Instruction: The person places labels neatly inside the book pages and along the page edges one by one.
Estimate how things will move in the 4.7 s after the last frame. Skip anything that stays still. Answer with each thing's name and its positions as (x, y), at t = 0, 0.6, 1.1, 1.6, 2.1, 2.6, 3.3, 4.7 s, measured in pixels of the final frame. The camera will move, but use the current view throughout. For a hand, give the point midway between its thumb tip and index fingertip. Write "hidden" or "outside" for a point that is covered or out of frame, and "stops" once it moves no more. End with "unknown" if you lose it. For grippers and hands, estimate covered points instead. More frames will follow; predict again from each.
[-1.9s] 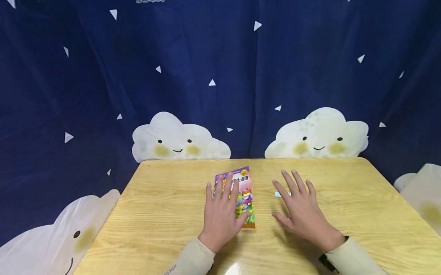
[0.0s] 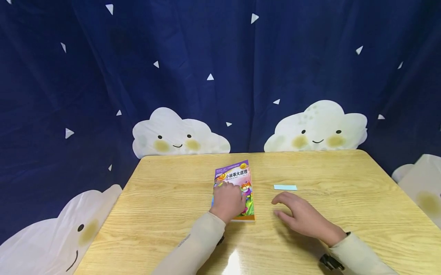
colorful children's storybook: (234, 189) (233, 192) (233, 193) (233, 194) (233, 194) (233, 193) (239, 192) (251, 191)
left hand: (242, 199) (249, 199) (251, 205) (250, 205) (251, 204) (243, 196) (240, 191) (235, 181)
right hand: (274, 208) (275, 209) (278, 210) (279, 208) (281, 209) (284, 208) (289, 208) (293, 204)

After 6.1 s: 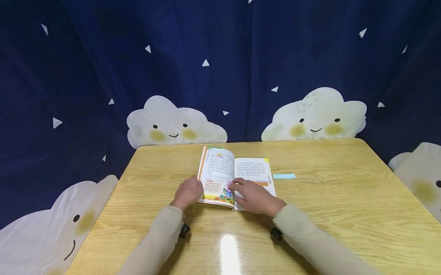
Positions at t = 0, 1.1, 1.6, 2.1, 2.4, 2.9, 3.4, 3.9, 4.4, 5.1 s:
left hand: (201, 183) (226, 186) (222, 189) (216, 189) stops
right hand: (233, 191) (246, 195) (259, 196) (260, 197) (260, 198) (264, 198) (265, 199) (271, 189) (279, 179) (289, 175)

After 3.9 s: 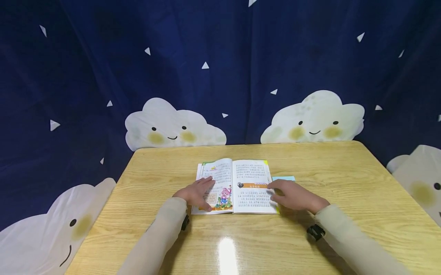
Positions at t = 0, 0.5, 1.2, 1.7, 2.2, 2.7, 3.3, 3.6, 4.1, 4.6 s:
right hand: (270, 192) (279, 182) (289, 178) stops

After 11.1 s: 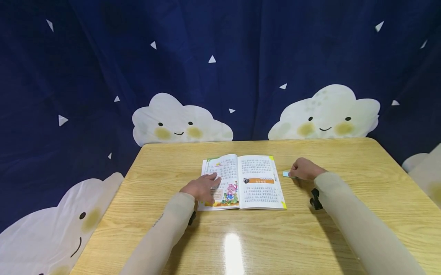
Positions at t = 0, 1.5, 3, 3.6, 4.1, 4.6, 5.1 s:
light blue sticky label: (286, 173) (287, 173) (288, 165) (280, 164) (275, 164) (270, 160) (269, 160)
right hand: (294, 176) (295, 174) (293, 168) (284, 165) (279, 164) (274, 159) (273, 161)

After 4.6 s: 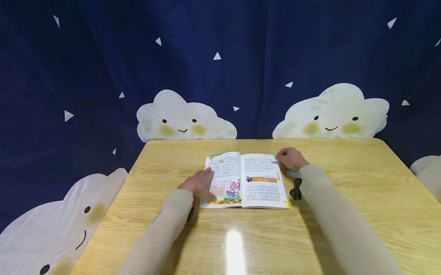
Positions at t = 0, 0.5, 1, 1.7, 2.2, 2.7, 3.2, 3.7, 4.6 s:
right hand: (278, 159) (277, 161) (276, 161) (276, 161) (276, 160) (275, 160) (275, 161) (275, 161) (304, 159)

